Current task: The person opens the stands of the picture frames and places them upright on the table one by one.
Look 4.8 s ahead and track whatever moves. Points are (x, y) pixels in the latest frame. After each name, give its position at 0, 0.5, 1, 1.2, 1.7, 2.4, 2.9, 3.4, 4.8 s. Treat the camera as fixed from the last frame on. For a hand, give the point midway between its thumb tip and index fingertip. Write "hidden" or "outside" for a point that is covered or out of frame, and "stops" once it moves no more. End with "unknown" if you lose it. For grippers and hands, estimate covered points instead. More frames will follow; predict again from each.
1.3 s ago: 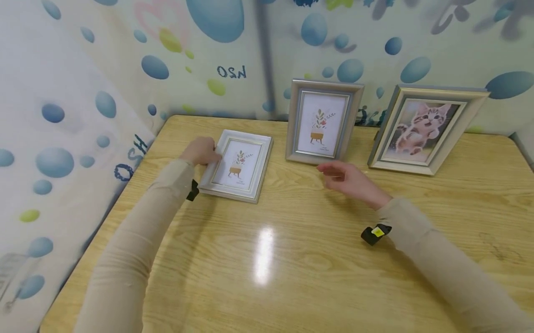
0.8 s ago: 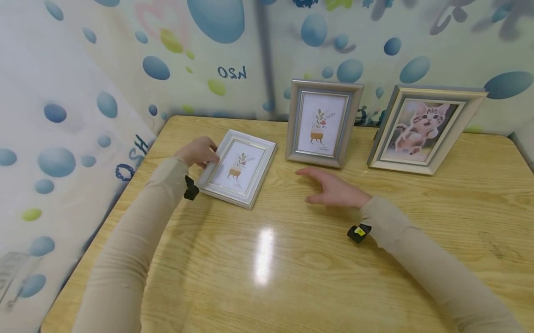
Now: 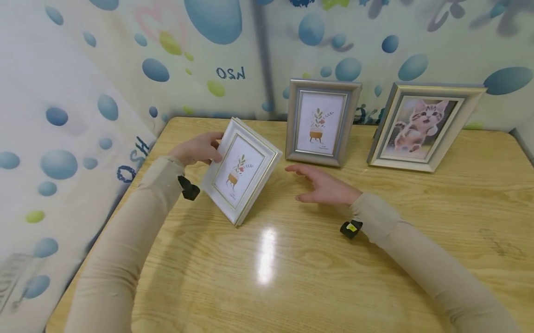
white picture frame with plant print: (240, 171) (242, 173) (245, 174) (246, 172) (255, 174) (260, 177) (258, 179) (261, 179) (264, 179)
left hand: (222, 150) (227, 153) (234, 155) (239, 153) (253, 152) (261, 153) (260, 155) (262, 156) (260, 160)
right hand: (288, 183) (279, 185) (278, 190) (276, 189) (268, 182) (263, 180) (263, 182) (265, 184) (274, 182)

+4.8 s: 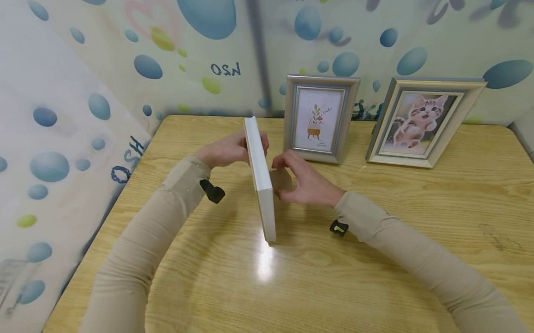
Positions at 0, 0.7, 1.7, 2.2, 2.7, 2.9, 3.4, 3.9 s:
white picture frame with plant print: (261, 179) (258, 173) (242, 153) (239, 142) (236, 133) (236, 127) (237, 118) (237, 118)
left hand: (257, 159) (250, 153) (224, 137) (214, 129) (210, 123) (209, 122) (210, 119) (212, 128)
right hand: (272, 181) (283, 175) (325, 183) (335, 184) (346, 187) (348, 188) (352, 188) (365, 188)

